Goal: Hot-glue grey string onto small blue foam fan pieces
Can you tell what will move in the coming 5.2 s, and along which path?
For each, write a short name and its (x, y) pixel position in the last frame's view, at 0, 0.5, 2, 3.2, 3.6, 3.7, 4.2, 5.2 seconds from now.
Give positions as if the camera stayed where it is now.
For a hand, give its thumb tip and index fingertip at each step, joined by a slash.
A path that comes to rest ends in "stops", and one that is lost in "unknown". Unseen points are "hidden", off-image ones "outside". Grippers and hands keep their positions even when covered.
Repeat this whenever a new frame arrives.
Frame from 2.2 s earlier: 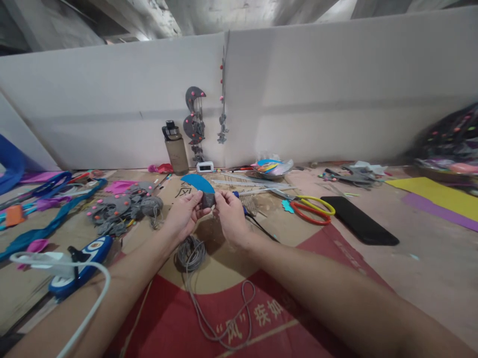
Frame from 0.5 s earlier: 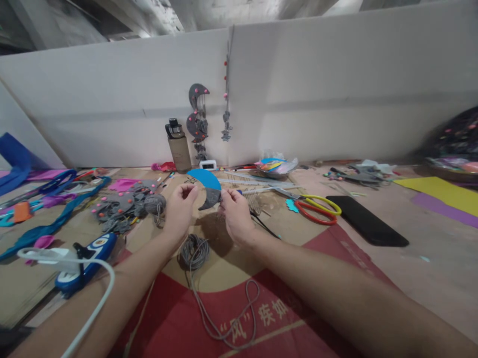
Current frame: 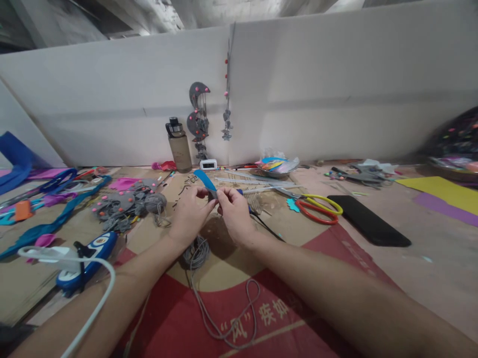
blue foam crescent piece: (207, 182) (216, 182) (204, 178) (199, 179) (200, 179) (200, 179) (200, 179) (196, 177)
blue hot glue gun: (241, 195) (241, 195) (231, 199) (219, 191) (220, 192) (220, 192) (222, 191) (225, 188)
left hand: (216, 201)/(210, 194) (214, 196)/(212, 193) (196, 188)/(196, 187) (195, 189)/(195, 190) (196, 189)/(195, 190) (197, 189)/(196, 190) (196, 188)/(195, 190) (191, 187)/(191, 187)
right hand: (217, 191)/(217, 194) (213, 196)/(208, 194) (237, 208)/(238, 207) (216, 201)/(215, 196) (216, 202)/(218, 197) (216, 202)/(218, 198) (218, 202)/(219, 198) (220, 199)/(221, 196)

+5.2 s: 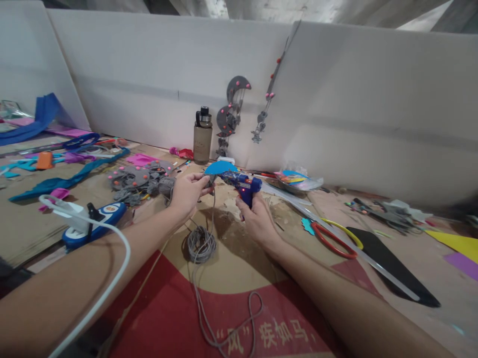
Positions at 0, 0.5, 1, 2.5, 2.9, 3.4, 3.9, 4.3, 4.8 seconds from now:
blue foam crescent piece: (218, 168) (218, 166) (232, 173) (243, 180) (244, 181) stops
blue hot glue gun: (246, 187) (249, 186) (236, 194) stops
left hand: (210, 177)/(210, 177) (211, 175)/(210, 175) (222, 180)/(221, 178) (228, 182)/(224, 183) (230, 184)/(225, 184) (228, 185)/(225, 185) (230, 185)/(232, 186) stops
right hand: (238, 197)/(238, 194) (240, 196)/(242, 195) (237, 196)/(243, 193) (243, 187)/(240, 191) (245, 187)/(243, 191) stops

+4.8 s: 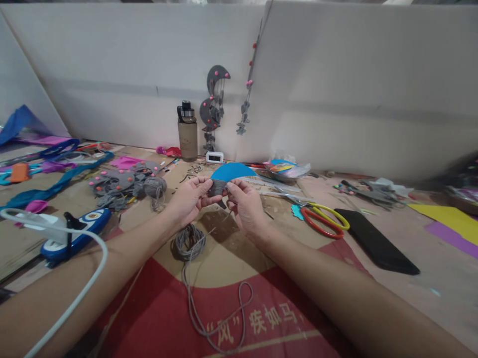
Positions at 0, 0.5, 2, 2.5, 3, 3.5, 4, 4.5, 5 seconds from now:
blue foam crescent piece: (229, 173) (223, 181) (181, 153) (210, 166) (211, 170) (214, 173) (205, 168) (207, 170) (205, 165)
blue hot glue gun: (222, 190) (222, 190) (222, 190) (222, 190) (222, 190) (222, 190) (222, 190) (230, 191) (236, 193)
left hand: (214, 182)/(213, 182) (225, 191)/(223, 187) (187, 160)/(186, 164) (214, 176)/(212, 181) (215, 179)/(212, 184) (217, 183)/(215, 186) (206, 177)/(206, 179) (209, 178)/(210, 182) (206, 173)/(206, 175)
right hand: (228, 183)/(230, 187) (225, 185)/(222, 188) (221, 187)/(217, 193) (227, 181)/(224, 180) (226, 183)/(224, 187) (225, 184)/(226, 189) (224, 182)/(230, 179) (217, 184)/(222, 191) (237, 197)/(243, 202)

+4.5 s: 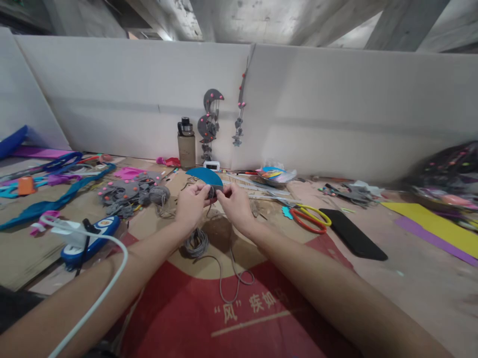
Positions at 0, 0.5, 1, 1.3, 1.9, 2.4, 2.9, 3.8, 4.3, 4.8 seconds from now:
blue foam crescent piece: (208, 178) (206, 174) (199, 173) (190, 170) (193, 172) (192, 170) (190, 170) (199, 170) (216, 177) (214, 178)
blue hot glue gun: (236, 196) (234, 198) (241, 176) (225, 178) (224, 184) (224, 182) (228, 181) (229, 192) (229, 198) (229, 198)
left hand: (210, 185)/(211, 189) (207, 181)/(207, 183) (203, 182)/(201, 182) (199, 179)/(195, 183) (198, 181)/(197, 184) (197, 179)/(196, 183) (196, 177)/(194, 181) (203, 179)/(200, 183) (213, 187)/(214, 186) (215, 187)/(214, 189)
right hand: (218, 190)/(221, 196) (235, 202)/(240, 206) (236, 187)/(237, 178) (223, 193)/(221, 183) (223, 196)/(220, 187) (224, 195)/(221, 187) (226, 193)/(225, 180) unknown

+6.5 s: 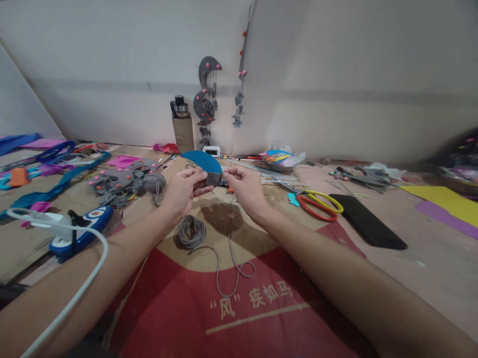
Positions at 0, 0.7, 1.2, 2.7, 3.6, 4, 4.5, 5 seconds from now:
blue foam crescent piece: (206, 163) (209, 164) (206, 162) (207, 161) (208, 168) (220, 163) (222, 165) (209, 160)
left hand: (210, 173)/(204, 175) (209, 173)/(208, 174) (206, 170)/(206, 171) (209, 171)/(203, 172) (221, 185)/(213, 180) (220, 180)/(216, 179) (213, 176)/(210, 177) (199, 170)/(197, 171)
right hand: (224, 172)/(221, 176) (223, 173)/(227, 176) (221, 173)/(225, 175) (222, 172)/(224, 174) (218, 176)/(217, 179) (219, 176)/(216, 179) (217, 180)/(215, 179) (229, 175)/(232, 182)

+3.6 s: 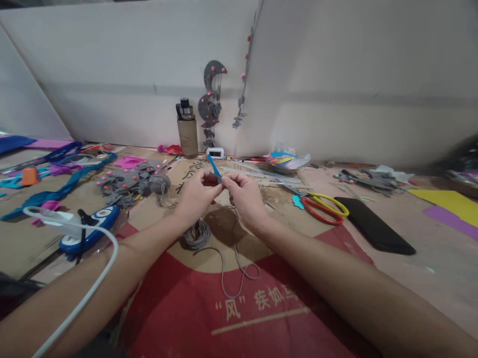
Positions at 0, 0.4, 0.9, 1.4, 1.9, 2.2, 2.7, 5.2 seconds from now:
blue foam crescent piece: (214, 169) (226, 165) (228, 167) (214, 161) (211, 162) (203, 159) (199, 157) (202, 152)
blue hot glue gun: (232, 186) (232, 186) (232, 186) (232, 186) (242, 170) (248, 162) (233, 165) hidden
left hand: (227, 186)/(218, 181) (226, 181)/(222, 180) (219, 177)/(215, 178) (204, 171)/(202, 172) (202, 172)/(200, 172) (196, 170)/(195, 171) (195, 168)/(193, 168) (196, 164)/(192, 166)
right hand: (224, 177)/(223, 180) (225, 178)/(222, 180) (222, 181)/(221, 181) (235, 176)/(237, 183) unknown

